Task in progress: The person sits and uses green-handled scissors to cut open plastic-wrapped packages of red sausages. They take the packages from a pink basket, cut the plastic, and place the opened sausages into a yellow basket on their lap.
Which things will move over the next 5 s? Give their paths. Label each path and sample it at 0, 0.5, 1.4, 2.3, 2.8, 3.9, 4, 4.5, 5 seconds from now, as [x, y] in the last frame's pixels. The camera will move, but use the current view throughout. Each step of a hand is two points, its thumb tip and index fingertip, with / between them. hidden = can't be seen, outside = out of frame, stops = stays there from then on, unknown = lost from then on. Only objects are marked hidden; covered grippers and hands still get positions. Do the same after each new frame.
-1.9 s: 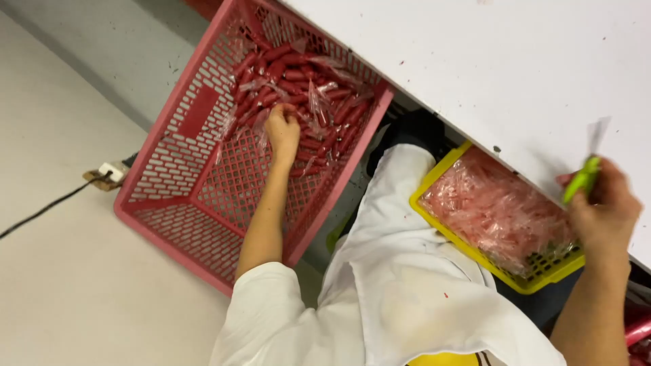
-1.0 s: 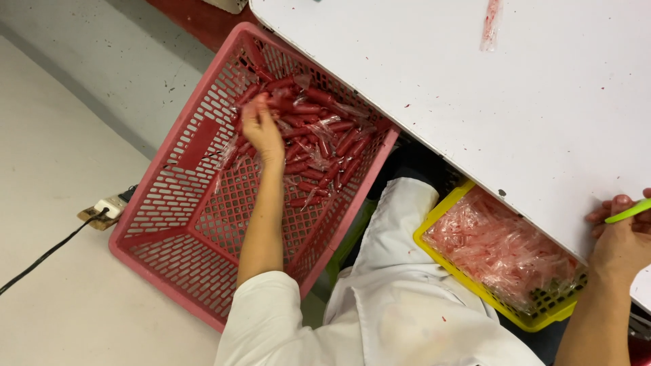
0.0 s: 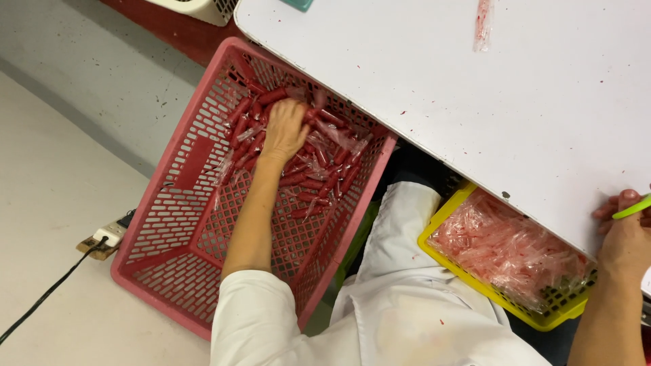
green-handled scissors: [639, 205] outside [649, 198] [506, 283] [498, 293] [503, 297] [503, 296] [497, 297] [498, 306]
bunch of wrapped red sausages: [304, 115] [322, 127] [314, 131] [503, 242] [519, 260] [525, 267] [525, 267] [524, 272] [510, 259]
left hand: [305, 124]/[305, 113] [318, 140]/[325, 114] [316, 137]/[301, 111] [488, 249]/[528, 208] [500, 269]/[557, 232] [515, 283]/[548, 230] [516, 284]/[546, 230] [516, 291]/[547, 238] [515, 279]/[534, 224]
right hand: [633, 190]/[611, 204] [628, 188]/[645, 187] [627, 189]/[643, 188] [492, 300]/[505, 273] [488, 312]/[496, 287] [492, 315]/[505, 290] [492, 314]/[505, 290] [488, 312]/[496, 289] [488, 322]/[497, 297]

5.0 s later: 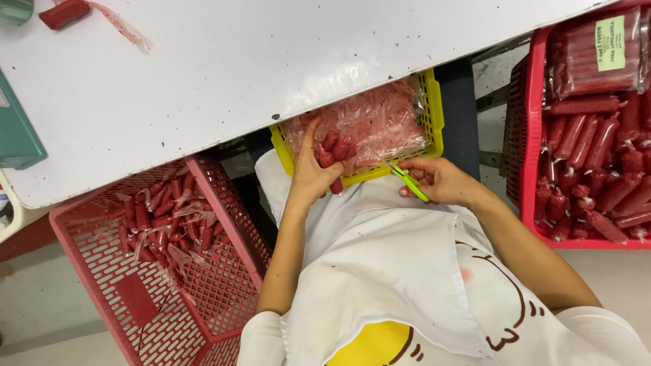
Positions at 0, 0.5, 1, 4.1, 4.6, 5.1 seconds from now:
green-handled scissors: [401, 175] [398, 172] [544, 140] [451, 77] [427, 100] [440, 102]
bunch of wrapped red sausages: [333, 156] [336, 158] [518, 133] hidden hidden hidden
bunch of wrapped red sausages: hidden hidden hidden [150, 244] [208, 258] [173, 213]
left hand: [347, 166]/[323, 112] [348, 167]/[321, 120] [553, 154]/[509, 106] [171, 236]/[155, 246] [216, 271]/[211, 259] [186, 224]/[157, 206]
right hand: [404, 195]/[396, 169] [400, 191]/[393, 166] [511, 142]/[534, 109] [450, 92]/[445, 67] [424, 121]/[416, 88] [440, 125]/[437, 89]

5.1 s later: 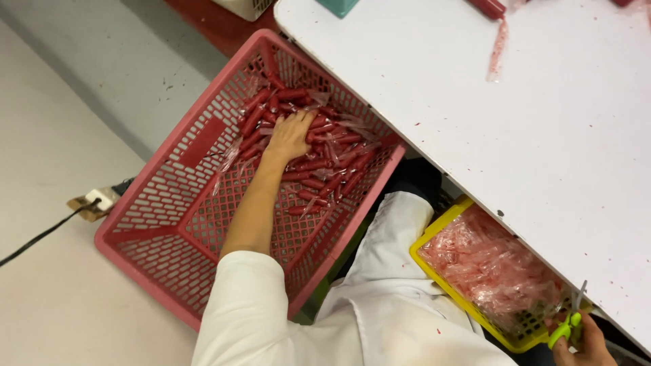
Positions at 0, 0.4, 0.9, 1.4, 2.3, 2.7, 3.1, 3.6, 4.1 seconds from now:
green-handled scissors: [573, 319] [504, 290] [452, 281] [491, 307] [478, 305] [491, 312] [496, 309] [474, 305] [493, 304]
bunch of wrapped red sausages: [313, 130] [314, 133] [418, 191] [520, 271] [497, 259] [494, 262] [487, 269] [501, 221] [521, 232]
left hand: [307, 146]/[314, 113] [307, 149]/[310, 117] [421, 210]/[419, 164] [497, 283]/[536, 253] [494, 282]/[504, 236] [491, 288]/[499, 243] [479, 288]/[496, 251] [510, 217]/[503, 209] [526, 222]/[529, 215]
right hand: [555, 331]/[579, 310] [497, 313]/[508, 277] [437, 299]/[452, 269] [474, 323]/[490, 300] [464, 317]/[477, 298] [476, 322]/[487, 301] [480, 322]/[490, 301] [462, 326]/[473, 298] [481, 317]/[500, 298]

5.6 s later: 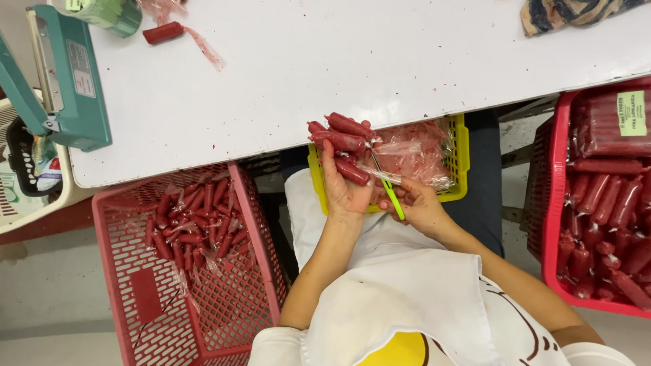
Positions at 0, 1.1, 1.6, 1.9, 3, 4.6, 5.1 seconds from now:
green-handled scissors: [386, 183] [396, 192] [407, 195] [395, 193] [464, 178] hidden [338, 76]
bunch of wrapped red sausages: [342, 143] [349, 144] [346, 140] [358, 142] [370, 138] hidden hidden
left hand: [325, 132]/[345, 125] [334, 134]/[352, 127] [328, 132]/[349, 124] [340, 132]/[361, 125] [390, 147]/[355, 123] [247, 202]/[250, 195] [181, 254]/[171, 252]
right hand: [380, 206]/[381, 180] [394, 213]/[391, 193] [403, 213]/[402, 191] [398, 200]/[395, 191] [449, 195]/[467, 161] [536, 94]/[527, 90] [348, 91]/[337, 75]

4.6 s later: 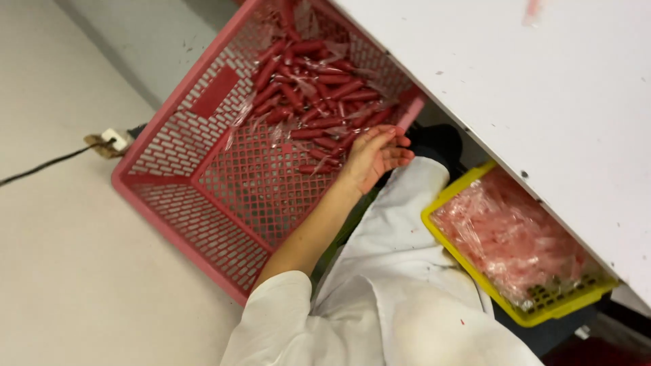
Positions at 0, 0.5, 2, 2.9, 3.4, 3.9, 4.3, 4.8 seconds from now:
green-handled scissors: hidden [586, 145] [589, 137] [583, 135] [554, 173] [453, 255] [516, 277] [596, 305]
bunch of wrapped red sausages: hidden hidden [327, 106] [271, 111] [282, 128] [330, 151] [489, 228] [502, 253]
left hand: [391, 132]/[397, 129] [267, 90]/[262, 79] [318, 121]/[320, 102] [277, 122]/[273, 114] [290, 140]/[274, 120] [343, 155]/[342, 135] [508, 243]/[511, 211] [512, 271]/[513, 251]
right hand: [633, 313]/[628, 302] [572, 161]/[588, 143] [571, 164]/[591, 141] [569, 164]/[583, 137] [532, 181]/[550, 170] [446, 277]/[458, 241] [487, 289]/[528, 271] [563, 296]/[581, 291]

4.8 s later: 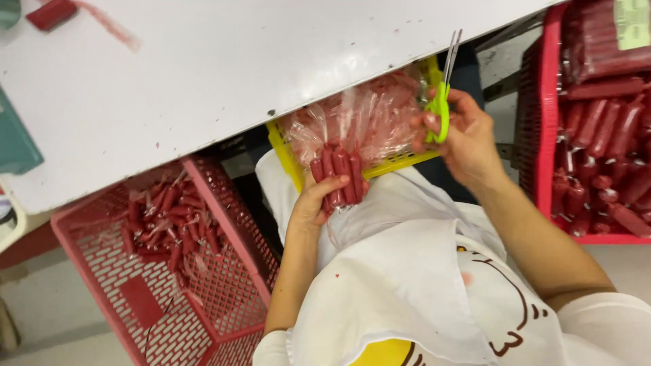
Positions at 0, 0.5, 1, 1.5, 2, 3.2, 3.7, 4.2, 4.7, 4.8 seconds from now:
green-handled scissors: [444, 96] [381, 176] [391, 175] [394, 174] [398, 176] [391, 180] [381, 179] [391, 165] [363, 157] [363, 160]
bunch of wrapped red sausages: [337, 176] [320, 181] [331, 172] [333, 167] [332, 172] [323, 185] [320, 189] [285, 137] [299, 112] [299, 113]
left hand: [353, 181]/[346, 159] [343, 192]/[320, 145] [353, 189]/[334, 139] [356, 185]/[338, 132] [342, 191]/[336, 139] [318, 208]/[336, 138] [317, 210]/[338, 139] [274, 135]/[277, 110] [284, 106]/[288, 89] [285, 106]/[288, 90]
right hand: [418, 125]/[427, 99] [393, 193]/[377, 167] [399, 192]/[387, 167] [401, 193]/[386, 166] [404, 193]/[388, 167] [399, 197]/[383, 171] [387, 197]/[371, 166] [400, 188]/[383, 155] [364, 180]/[358, 148] [368, 183]/[359, 156]

